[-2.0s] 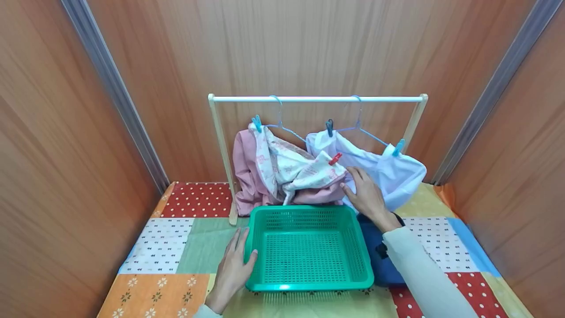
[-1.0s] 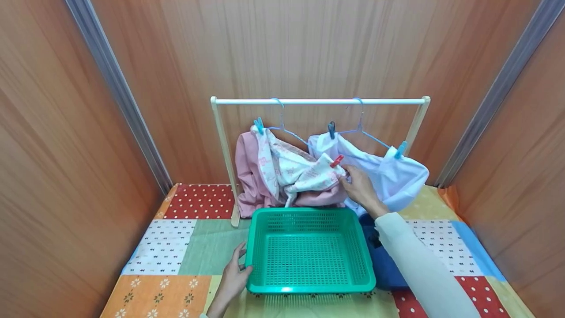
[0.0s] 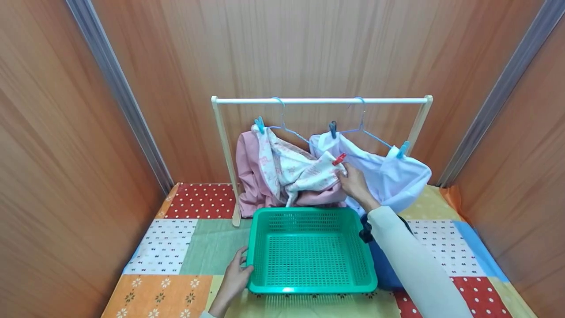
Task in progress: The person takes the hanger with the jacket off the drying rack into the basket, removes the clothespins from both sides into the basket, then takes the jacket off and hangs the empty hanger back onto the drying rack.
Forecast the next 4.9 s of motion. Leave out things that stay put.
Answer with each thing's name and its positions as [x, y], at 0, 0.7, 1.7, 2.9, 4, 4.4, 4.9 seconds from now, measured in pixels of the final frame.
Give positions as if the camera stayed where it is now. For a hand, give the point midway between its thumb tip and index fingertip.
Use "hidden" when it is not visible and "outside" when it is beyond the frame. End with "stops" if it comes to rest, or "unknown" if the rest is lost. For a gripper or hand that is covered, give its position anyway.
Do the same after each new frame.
pink jacket with white floral lining: [287, 174] [287, 173] [285, 173] [293, 169] [308, 180] [310, 188] [310, 198]
blue wire hanger: [285, 130] [284, 129] [283, 130] [293, 124] [314, 146] [318, 159] [314, 180]
red clothespin: [339, 159] [338, 158] [338, 157] [356, 155] [381, 175] [384, 186] [383, 200]
turquoise clothespin: [260, 125] [260, 125] [256, 126] [264, 120] [280, 141] [281, 157] [278, 181]
right hand: [333, 168] [331, 165] [329, 166] [345, 159] [368, 181] [371, 192] [370, 206]

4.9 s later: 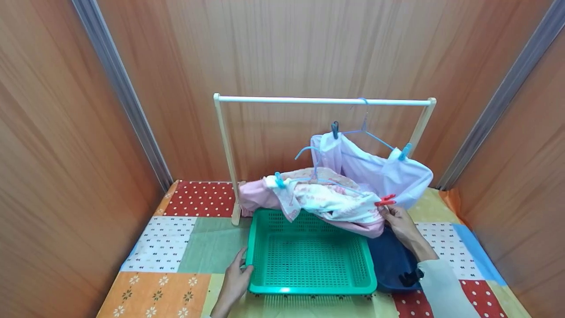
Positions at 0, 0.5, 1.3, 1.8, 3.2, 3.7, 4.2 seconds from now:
pink jacket with white floral lining: [311, 198] [309, 207] [308, 213] stops
blue wire hanger: [315, 179] [312, 195] [308, 214] stops
red clothespin: [385, 201] [382, 211] [376, 225] stops
turquoise clothespin: [279, 180] [277, 199] [275, 218] stops
left hand: [245, 255] [245, 256] [244, 256] [239, 241] [256, 225] stops
right hand: [371, 206] [370, 222] [366, 235] [365, 233] [367, 231] [374, 223] [374, 221]

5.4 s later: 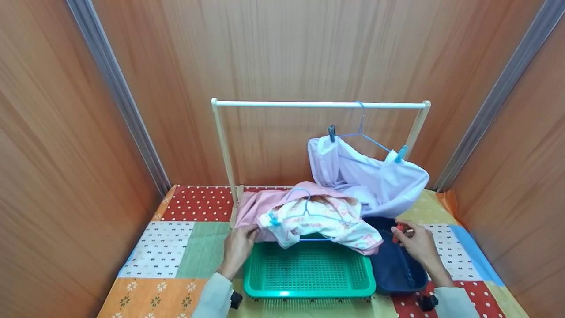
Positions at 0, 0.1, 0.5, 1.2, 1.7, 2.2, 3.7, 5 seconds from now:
red clothespin: [397, 233] [397, 236] [395, 247] [384, 261] stops
right hand: [391, 224] [389, 230] [387, 245] [387, 245] [382, 234] [373, 227] [304, 228] [264, 217]

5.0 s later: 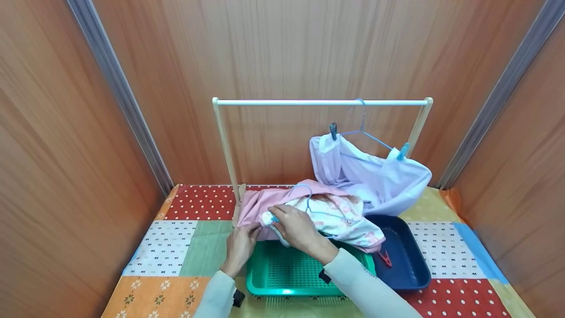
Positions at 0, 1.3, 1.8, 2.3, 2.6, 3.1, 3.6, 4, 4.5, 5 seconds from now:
turquoise clothespin: [275, 219] [272, 216] [273, 214] [282, 216] [296, 214] [322, 210] [345, 209] [363, 212] [383, 216] [395, 226]

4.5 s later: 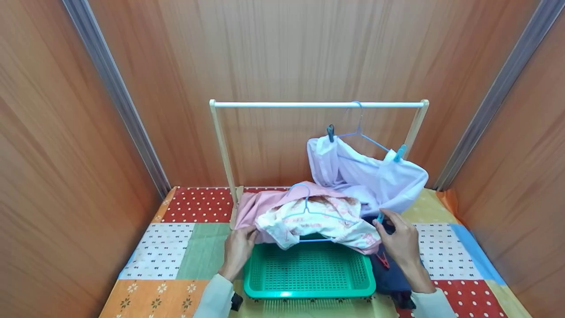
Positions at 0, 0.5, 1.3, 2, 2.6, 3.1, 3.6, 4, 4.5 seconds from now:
turquoise clothespin: [380, 217] [392, 227] [379, 250] stops
right hand: [373, 216] [386, 225] [388, 229] [378, 222] [359, 220] [349, 221] [348, 222] [353, 225] [361, 229]

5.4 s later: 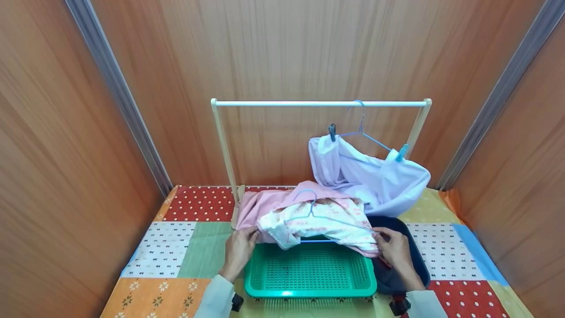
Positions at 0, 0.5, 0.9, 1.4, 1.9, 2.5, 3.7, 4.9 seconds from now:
blue wire hanger: [312, 216] [312, 216] [309, 213] [304, 210] [303, 209] [305, 210] [306, 211] [311, 210]
right hand: [369, 232] [371, 232] [372, 229] [374, 228] [367, 232] [372, 229] [359, 221] [361, 219]

